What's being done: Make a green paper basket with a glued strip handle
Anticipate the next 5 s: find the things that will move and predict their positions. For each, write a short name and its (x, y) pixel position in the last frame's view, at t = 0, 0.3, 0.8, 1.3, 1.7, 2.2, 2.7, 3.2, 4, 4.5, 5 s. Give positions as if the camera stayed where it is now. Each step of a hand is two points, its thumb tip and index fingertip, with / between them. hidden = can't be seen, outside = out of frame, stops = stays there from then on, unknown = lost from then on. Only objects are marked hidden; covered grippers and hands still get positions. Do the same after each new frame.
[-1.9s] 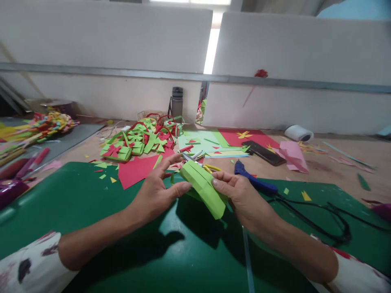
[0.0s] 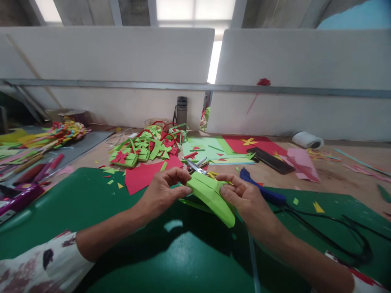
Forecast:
green paper basket with strip handle: (210, 198) (210, 199) (211, 195) (213, 196) (192, 212) (190, 210) (186, 209) stops
left hand: (193, 190)/(190, 180) (192, 192)/(191, 183) (193, 190)/(196, 175) (193, 196)/(197, 181) (173, 206)/(177, 206) (166, 218)/(169, 223) (164, 234)/(168, 232) (165, 234)/(169, 235) (168, 229)/(168, 231) (168, 225)/(171, 232) (167, 225)/(170, 230)
right hand: (217, 185)/(215, 178) (219, 187)/(216, 179) (221, 182)/(218, 175) (221, 183)/(217, 173) (201, 234)/(188, 230) (187, 247)/(179, 241) (181, 242)/(180, 237) (185, 242)/(181, 247) (192, 248)/(177, 246) (189, 246)/(178, 247) (188, 244)/(176, 243)

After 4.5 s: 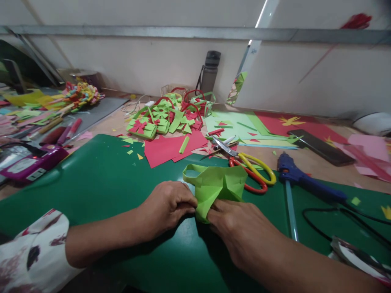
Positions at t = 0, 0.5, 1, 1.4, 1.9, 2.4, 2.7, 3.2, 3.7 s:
left hand: (197, 207)/(199, 214) (195, 207)/(197, 211) (195, 199)/(193, 209) (193, 203)/(191, 214) (193, 203)/(187, 214) (193, 202)/(187, 214) (191, 203)/(188, 214) (189, 206)/(194, 204) (200, 216)/(217, 205)
right hand: (219, 231)/(206, 229) (217, 229)/(204, 225) (216, 225)/(205, 229) (215, 229)/(207, 230) (213, 231)/(207, 231) (211, 227)/(207, 231) (207, 222)/(204, 227) (212, 222)/(207, 226) (212, 227)/(207, 221)

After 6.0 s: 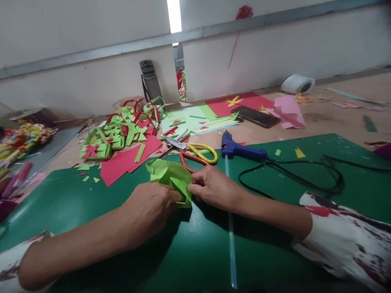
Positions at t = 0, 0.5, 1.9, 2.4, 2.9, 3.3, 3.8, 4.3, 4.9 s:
right hand: (192, 188)/(199, 197) (201, 191)/(192, 198) (194, 196)/(193, 199) (198, 191)/(184, 194) (202, 194)/(198, 201) (203, 197)/(199, 203) (193, 201)/(199, 205) (193, 200)/(194, 205) (183, 156)/(179, 147)

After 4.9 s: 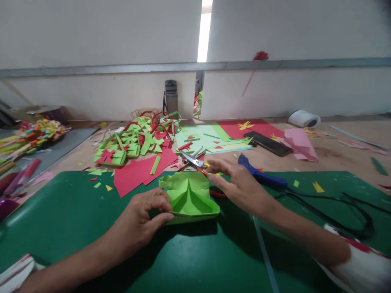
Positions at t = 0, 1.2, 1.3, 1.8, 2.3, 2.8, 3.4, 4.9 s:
left hand: (172, 211)/(170, 220) (172, 206)/(171, 212) (174, 207)/(172, 213) (177, 207)/(174, 216) (177, 207)/(177, 213) (173, 206)/(178, 204) (173, 208)/(175, 211) (173, 204)/(173, 202)
right hand: (209, 177)/(203, 167) (219, 195)/(203, 190) (220, 196)/(202, 192) (200, 194)/(195, 198) (199, 204)/(192, 195) (196, 196)/(192, 193) (196, 197)/(195, 197) (198, 185)/(197, 184)

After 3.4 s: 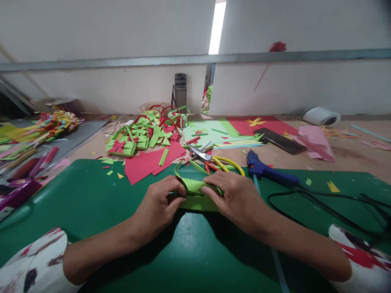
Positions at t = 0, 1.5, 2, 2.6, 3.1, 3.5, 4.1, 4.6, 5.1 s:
green paper basket with strip handle: (195, 194) (204, 187) (203, 181) (202, 186) (203, 186) (203, 187) (201, 187) (195, 187) (200, 194)
left hand: (182, 197)/(184, 200) (183, 192)/(183, 190) (199, 185)/(194, 187) (208, 194)/(200, 202) (208, 196)/(202, 197) (208, 196)/(203, 197) (203, 197)/(199, 201) (180, 194)/(174, 197) (186, 188)/(186, 178)
right hand: (204, 188)/(203, 188) (207, 176)/(206, 175) (210, 177)/(209, 176) (213, 179)/(215, 181) (211, 179)/(214, 180) (211, 178)/(214, 180) (208, 206)/(207, 197) (208, 204)/(200, 195) (209, 215)/(200, 177)

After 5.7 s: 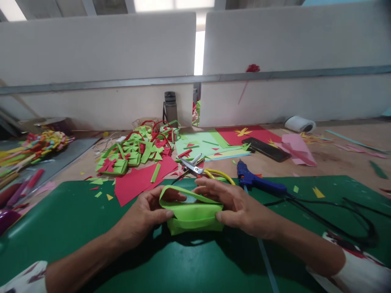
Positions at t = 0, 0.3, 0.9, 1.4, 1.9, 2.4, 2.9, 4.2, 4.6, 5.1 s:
green paper basket with strip handle: (194, 215) (193, 220) (189, 220) (186, 207) (192, 214) (207, 191) (210, 193) (220, 203) (218, 209) (214, 208)
left hand: (178, 212)/(181, 196) (175, 226)/(183, 196) (174, 200)/(174, 199) (176, 199)/(166, 192) (184, 190)/(178, 192) (182, 170)/(176, 164) (192, 179)/(195, 183) (202, 185)/(206, 190) (203, 184)/(210, 195) (204, 184)/(223, 195)
right hand: (218, 221)/(194, 184) (214, 217)/(196, 185) (210, 229)/(193, 186) (206, 208)/(195, 184) (203, 199)/(197, 187) (212, 169)/(214, 180) (209, 173)/(205, 172) (213, 180)/(213, 192) (212, 182)/(201, 186) (221, 184)/(198, 174)

